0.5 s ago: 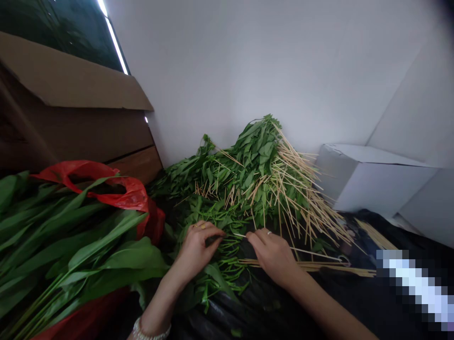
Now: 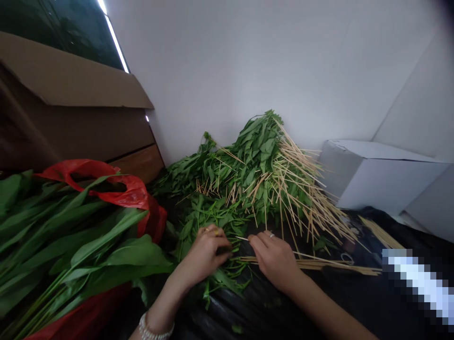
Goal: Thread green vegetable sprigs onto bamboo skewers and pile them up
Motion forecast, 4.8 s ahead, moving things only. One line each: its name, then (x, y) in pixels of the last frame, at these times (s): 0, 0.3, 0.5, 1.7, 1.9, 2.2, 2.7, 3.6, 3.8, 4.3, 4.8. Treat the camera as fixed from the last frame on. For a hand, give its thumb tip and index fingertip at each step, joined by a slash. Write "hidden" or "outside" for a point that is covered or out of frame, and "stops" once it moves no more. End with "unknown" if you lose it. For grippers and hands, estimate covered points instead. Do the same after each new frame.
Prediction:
thin bamboo skewer: (291, 251) (294, 253) (299, 253) (287, 267) (285, 268) (283, 266) (286, 268) (281, 261) (281, 262) (280, 263) (282, 268)
leafy green vegetable sprig: (221, 257) (217, 241) (233, 252) (228, 258) (228, 257) (232, 249) (240, 246) (238, 241) (238, 241) (238, 242) (239, 246)
leafy green vegetable sprig: hidden hidden hidden hidden hidden hidden hidden (220, 237) (222, 238) (223, 240) (228, 247)
left hand: (234, 253)/(233, 254) (217, 226)/(219, 225) (235, 238)/(234, 236) (235, 239)/(231, 235) (235, 241)/(231, 237) (235, 238)/(228, 234) (242, 267)/(238, 263) (227, 227)/(228, 224) (230, 231)/(231, 228) (231, 233)/(232, 229) (238, 239)/(239, 241)
right hand: (257, 242)/(249, 242) (261, 245)/(252, 246) (263, 240)/(253, 232) (255, 252)/(242, 240) (252, 253)/(240, 243) (249, 244)/(241, 246) (250, 245)/(240, 247) (254, 245)/(242, 240) (254, 244)/(241, 239) (253, 246)/(240, 240) (251, 250)/(238, 245)

